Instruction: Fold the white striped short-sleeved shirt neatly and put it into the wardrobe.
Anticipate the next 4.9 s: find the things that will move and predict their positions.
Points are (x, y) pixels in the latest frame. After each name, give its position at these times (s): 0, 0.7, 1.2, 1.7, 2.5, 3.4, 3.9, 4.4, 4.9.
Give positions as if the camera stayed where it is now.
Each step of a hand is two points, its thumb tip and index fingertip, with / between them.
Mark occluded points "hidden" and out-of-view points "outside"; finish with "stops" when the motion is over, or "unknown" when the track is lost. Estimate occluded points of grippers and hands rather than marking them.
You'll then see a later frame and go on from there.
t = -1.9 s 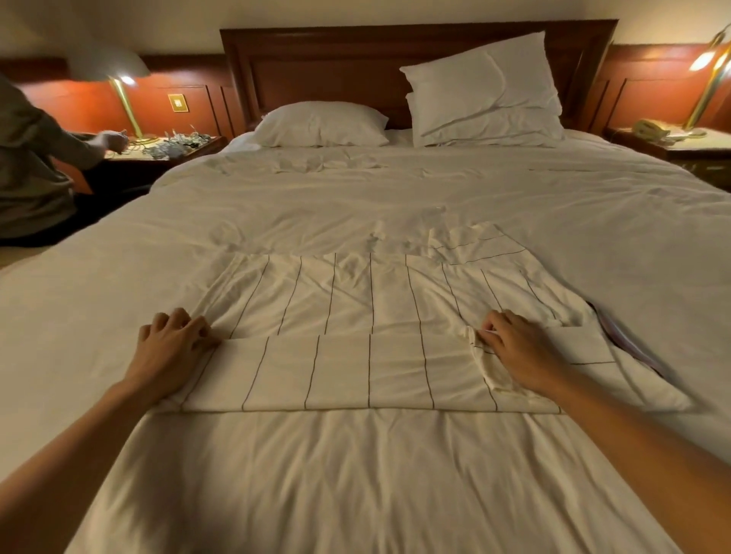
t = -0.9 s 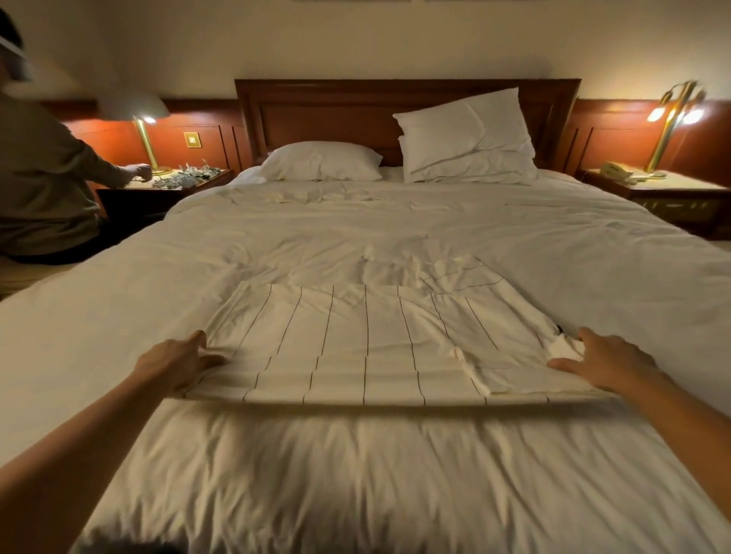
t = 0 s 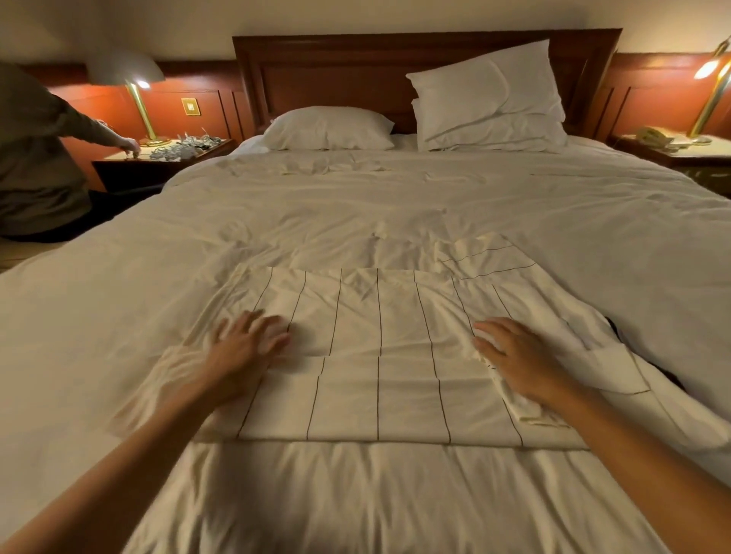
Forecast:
white striped polo shirt: (394, 352) (391, 354) (393, 343) (397, 365) (395, 368) (387, 375) (387, 375) (380, 372) (392, 377)
left hand: (288, 335)/(282, 318) (347, 281)/(341, 264) (281, 277)/(271, 283) (233, 349)/(225, 349) (197, 334)/(194, 328) (377, 341)/(373, 319) (250, 328)/(238, 301) (221, 299)/(207, 295) (376, 328)/(366, 302)
right hand: (473, 340)/(473, 325) (408, 274)/(408, 267) (479, 272)/(506, 269) (530, 348)/(535, 341) (497, 366)/(497, 370) (426, 339)/(425, 320) (420, 345)/(433, 311) (414, 350)/(415, 323) (467, 329)/(467, 308)

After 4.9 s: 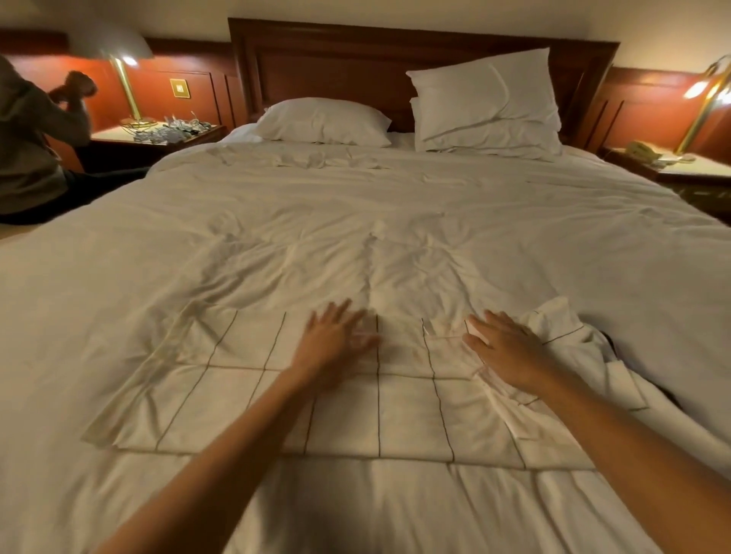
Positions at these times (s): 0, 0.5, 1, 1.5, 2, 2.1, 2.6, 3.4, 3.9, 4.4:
white striped polo shirt: (388, 383) (388, 383) (398, 384) (412, 389) (406, 381) (397, 381) (389, 382) (391, 385) (403, 388) (405, 389)
left hand: (376, 336)/(366, 307) (411, 354)/(394, 319) (584, 448)/(575, 422) (588, 383)/(579, 397) (507, 298)/(514, 316) (501, 291)/(501, 308) (489, 350)/(501, 330) (497, 335)/(484, 334) (504, 310)/(489, 309) (509, 337)/(499, 311)
right hand: (469, 340)/(468, 317) (588, 385)/(577, 372) (640, 455)/(613, 414) (650, 401)/(652, 404) (586, 274)/(584, 284) (594, 266)/(576, 277) (584, 341)/(576, 312) (593, 323)/(607, 341) (595, 334)/(620, 356) (587, 330)/(593, 325)

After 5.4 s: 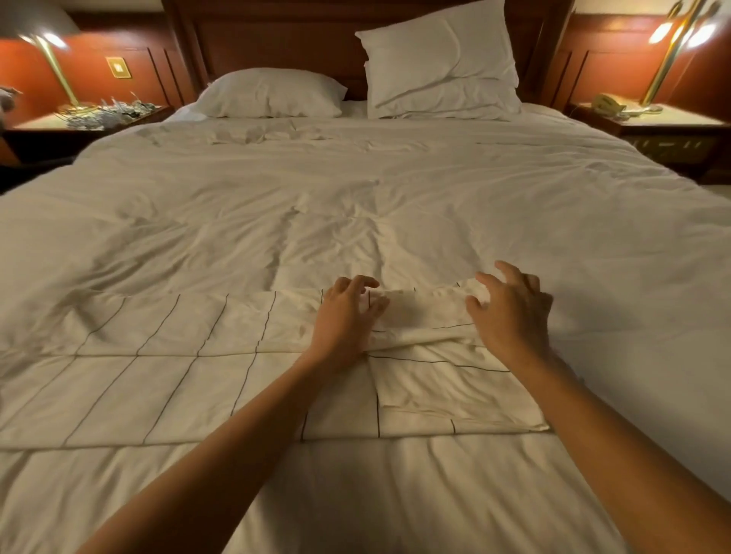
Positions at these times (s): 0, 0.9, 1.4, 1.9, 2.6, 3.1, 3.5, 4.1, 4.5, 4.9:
white striped polo shirt: (291, 363) (294, 359) (257, 361) (349, 362) (395, 360) (389, 370) (374, 363) stops
left hand: (386, 294)/(378, 284) (111, 334)/(116, 307) (86, 336)/(82, 320) (188, 274)/(198, 242) (286, 351)/(281, 310) (270, 327)/(270, 309) (254, 294)/(248, 294) (279, 313)/(280, 288) (261, 327)/(259, 294) (251, 347)/(256, 319)
right hand: (473, 298)/(479, 280) (374, 336)/(388, 312) (260, 360)/(295, 321) (317, 304)/(310, 299) (320, 357)/(344, 307) (346, 299)/(369, 289) (340, 292)/(354, 276) (296, 315)/(315, 289) (280, 360)/(313, 316) (334, 373)/(343, 379)

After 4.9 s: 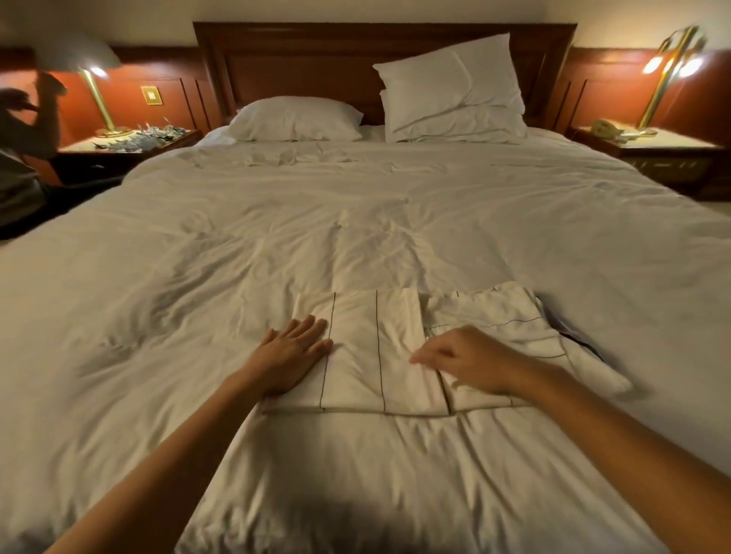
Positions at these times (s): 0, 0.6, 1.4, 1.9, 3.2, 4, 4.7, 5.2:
white striped polo shirt: (440, 348) (432, 349) (343, 354) (350, 352) (376, 329) (377, 337) (380, 344) (383, 343)
left hand: (327, 340)/(323, 318) (327, 336)/(325, 317) (295, 308)/(283, 306) (301, 372)/(303, 289) (305, 340)/(294, 361) (326, 287)/(317, 288) (321, 278)/(321, 294) (326, 273)/(323, 287)
right hand: (413, 357)/(414, 365) (507, 328)/(533, 307) (337, 340)/(340, 317) (339, 312)/(355, 304) (446, 354)/(453, 341) (434, 287)/(445, 298) (450, 287)/(458, 295) (431, 279)/(429, 291)

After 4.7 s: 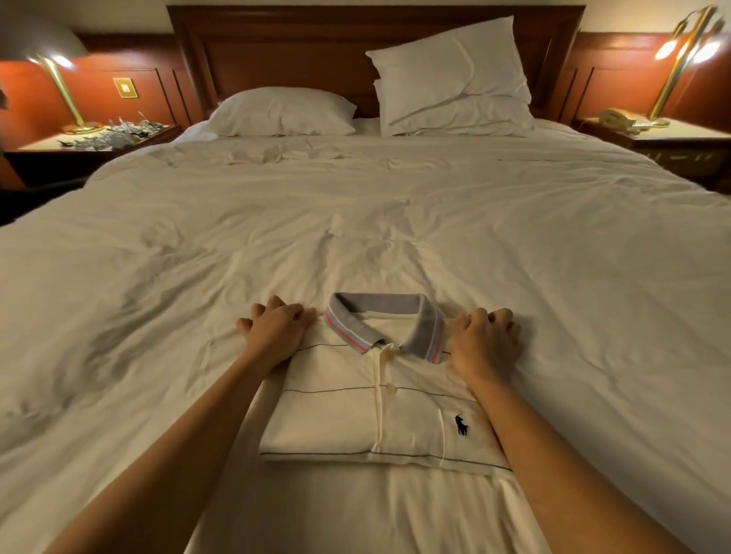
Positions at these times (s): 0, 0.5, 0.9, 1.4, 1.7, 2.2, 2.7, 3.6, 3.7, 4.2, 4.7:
white striped polo shirt: (383, 386) (386, 385) (383, 384) (383, 384) (383, 384) (385, 398) (274, 152) hidden hidden hidden hidden
left hand: (308, 305)/(309, 323) (314, 298)/(311, 315) (314, 301)/(304, 293) (363, 353)/(320, 322) (355, 328)/(319, 305) (358, 332)/(328, 340) (211, 153)/(204, 152) unknown
right hand: (468, 315)/(477, 322) (444, 305)/(440, 317) (441, 323)/(452, 303) (399, 356)/(446, 329) (416, 334)/(446, 312) (408, 343)/(440, 350) (330, 150)/(356, 135) unknown

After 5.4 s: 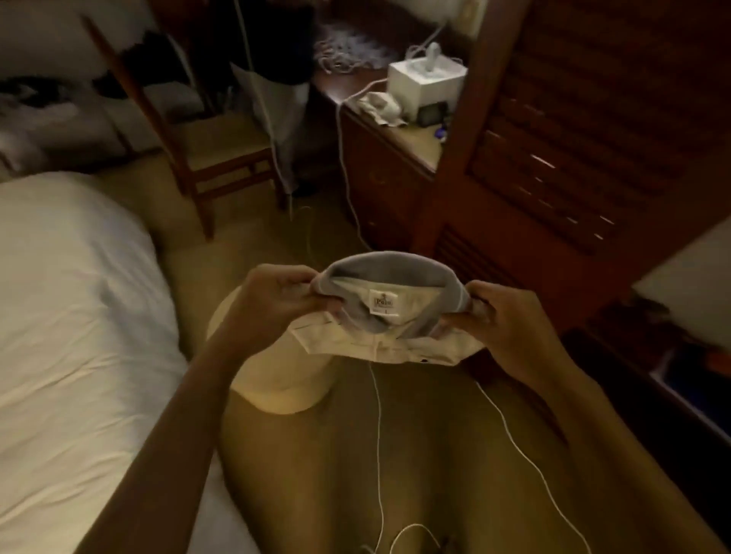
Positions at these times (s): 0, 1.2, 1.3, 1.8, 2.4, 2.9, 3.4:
white striped polo shirt: (386, 318) hidden hidden outside outside outside outside
left hand: (338, 300)/(340, 288) outside outside outside outside outside outside

